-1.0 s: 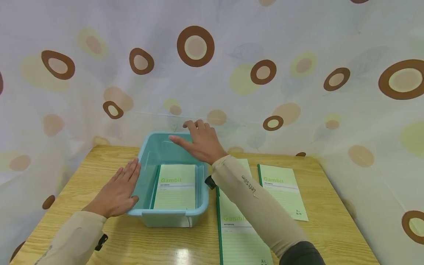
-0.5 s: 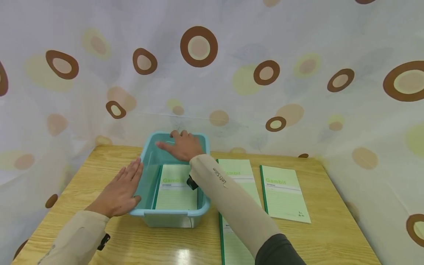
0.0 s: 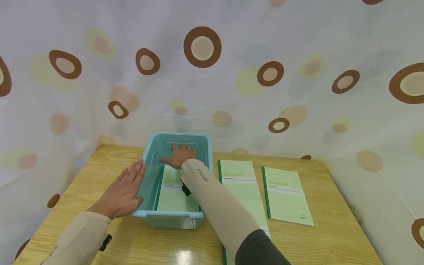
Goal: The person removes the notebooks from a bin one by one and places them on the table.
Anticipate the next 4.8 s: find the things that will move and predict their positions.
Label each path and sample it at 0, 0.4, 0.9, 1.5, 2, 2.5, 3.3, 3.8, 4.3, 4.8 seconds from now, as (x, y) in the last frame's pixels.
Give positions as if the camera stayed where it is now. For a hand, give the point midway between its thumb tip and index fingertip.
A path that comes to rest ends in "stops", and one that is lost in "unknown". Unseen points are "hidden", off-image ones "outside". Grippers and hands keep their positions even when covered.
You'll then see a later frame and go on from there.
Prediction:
light green Gambit notebook: (178, 188) (178, 188) (178, 188) (176, 190) (178, 188) (179, 187) (180, 175) (177, 158) (192, 135) (240, 145)
right hand: (173, 150) (173, 159) (174, 169) (174, 166) (171, 164) (170, 162) (169, 145) (170, 127) (186, 96) (232, 106)

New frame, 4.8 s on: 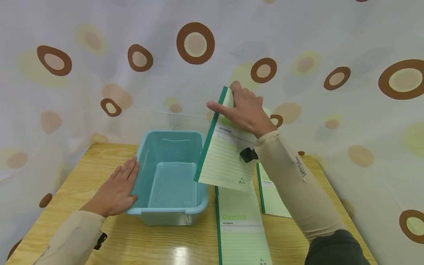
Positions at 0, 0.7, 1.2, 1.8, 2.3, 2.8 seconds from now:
light green Gambit notebook: (231, 141) (288, 200) (298, 225) (291, 235) (291, 239) hidden
right hand: (225, 103) (274, 164) (276, 188) (268, 205) (268, 210) unknown

